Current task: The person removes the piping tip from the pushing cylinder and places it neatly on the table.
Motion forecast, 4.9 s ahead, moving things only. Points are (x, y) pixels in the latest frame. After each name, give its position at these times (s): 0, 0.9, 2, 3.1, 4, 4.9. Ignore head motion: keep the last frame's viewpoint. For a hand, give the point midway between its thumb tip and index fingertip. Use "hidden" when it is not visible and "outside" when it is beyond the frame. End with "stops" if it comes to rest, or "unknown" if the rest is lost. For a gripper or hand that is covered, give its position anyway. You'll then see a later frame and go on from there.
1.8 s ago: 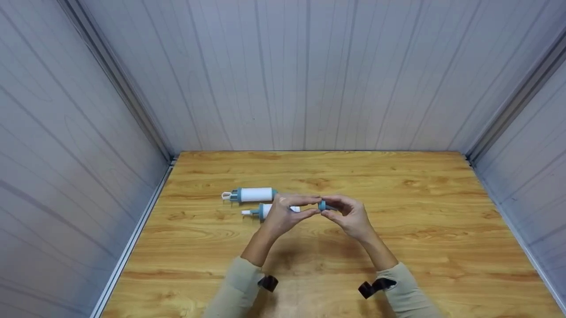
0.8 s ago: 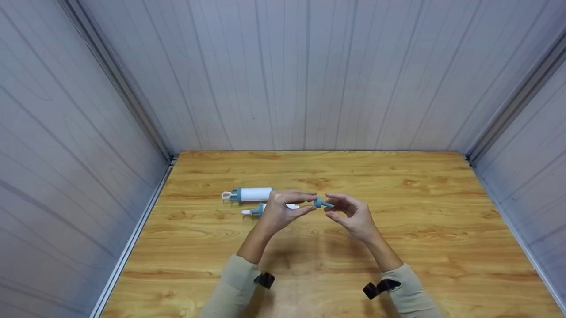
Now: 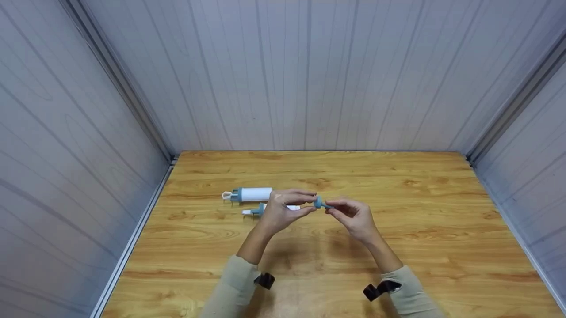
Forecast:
teal screw ring: (318, 203) (319, 203) (319, 202) (324, 203) (326, 202) (332, 201)

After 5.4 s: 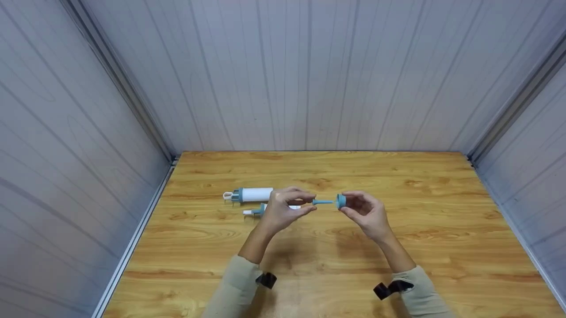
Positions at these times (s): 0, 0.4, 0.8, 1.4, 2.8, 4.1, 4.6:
long teal piping tip: (322, 202) (325, 200) (332, 196) (339, 188) (344, 202) (343, 212) (343, 212)
teal screw ring: (341, 201) (353, 200) (365, 196) (373, 192) (379, 200) (380, 209) (380, 211)
left hand: (313, 200) (317, 199) (324, 194) (331, 188) (336, 199) (337, 210) (336, 211)
right hand: (340, 201) (351, 200) (363, 197) (372, 193) (376, 200) (378, 207) (378, 209)

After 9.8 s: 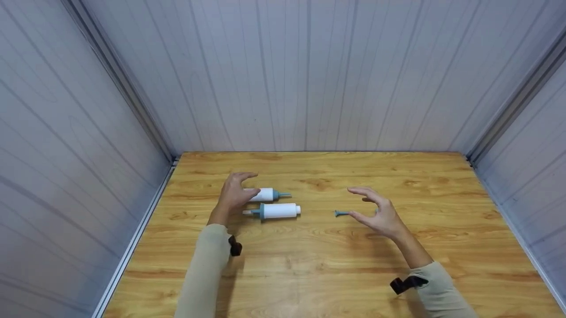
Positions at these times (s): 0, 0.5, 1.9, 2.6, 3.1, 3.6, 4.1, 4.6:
white and teal piping syringe with nozzle: (260, 194) (260, 194) (259, 195) (257, 191) (257, 188) (259, 187) (265, 188) (271, 188)
left hand: (255, 181) (254, 187) (253, 194) (252, 190) (252, 187) (253, 187) (259, 187) (266, 187)
right hand: (347, 200) (352, 201) (357, 201) (358, 198) (358, 194) (358, 194) (357, 192) (351, 190)

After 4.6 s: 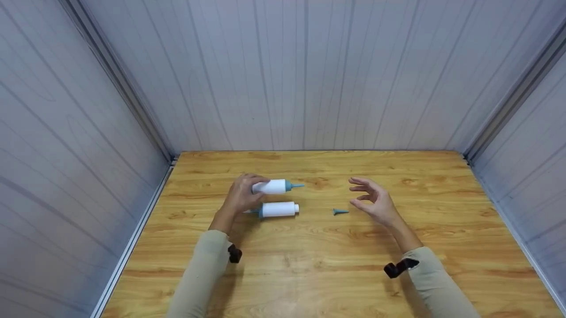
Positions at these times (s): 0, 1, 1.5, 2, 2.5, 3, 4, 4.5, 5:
white and teal piping syringe with nozzle: (270, 186) (283, 188) (291, 188) (300, 193) (307, 198) (311, 200) (314, 205) stops
left hand: (265, 186) (277, 188) (286, 188) (295, 192) (302, 197) (306, 200) (307, 205) stops
right hand: (349, 188) (338, 192) (333, 190) (330, 193) (330, 196) (330, 199) (335, 203) stops

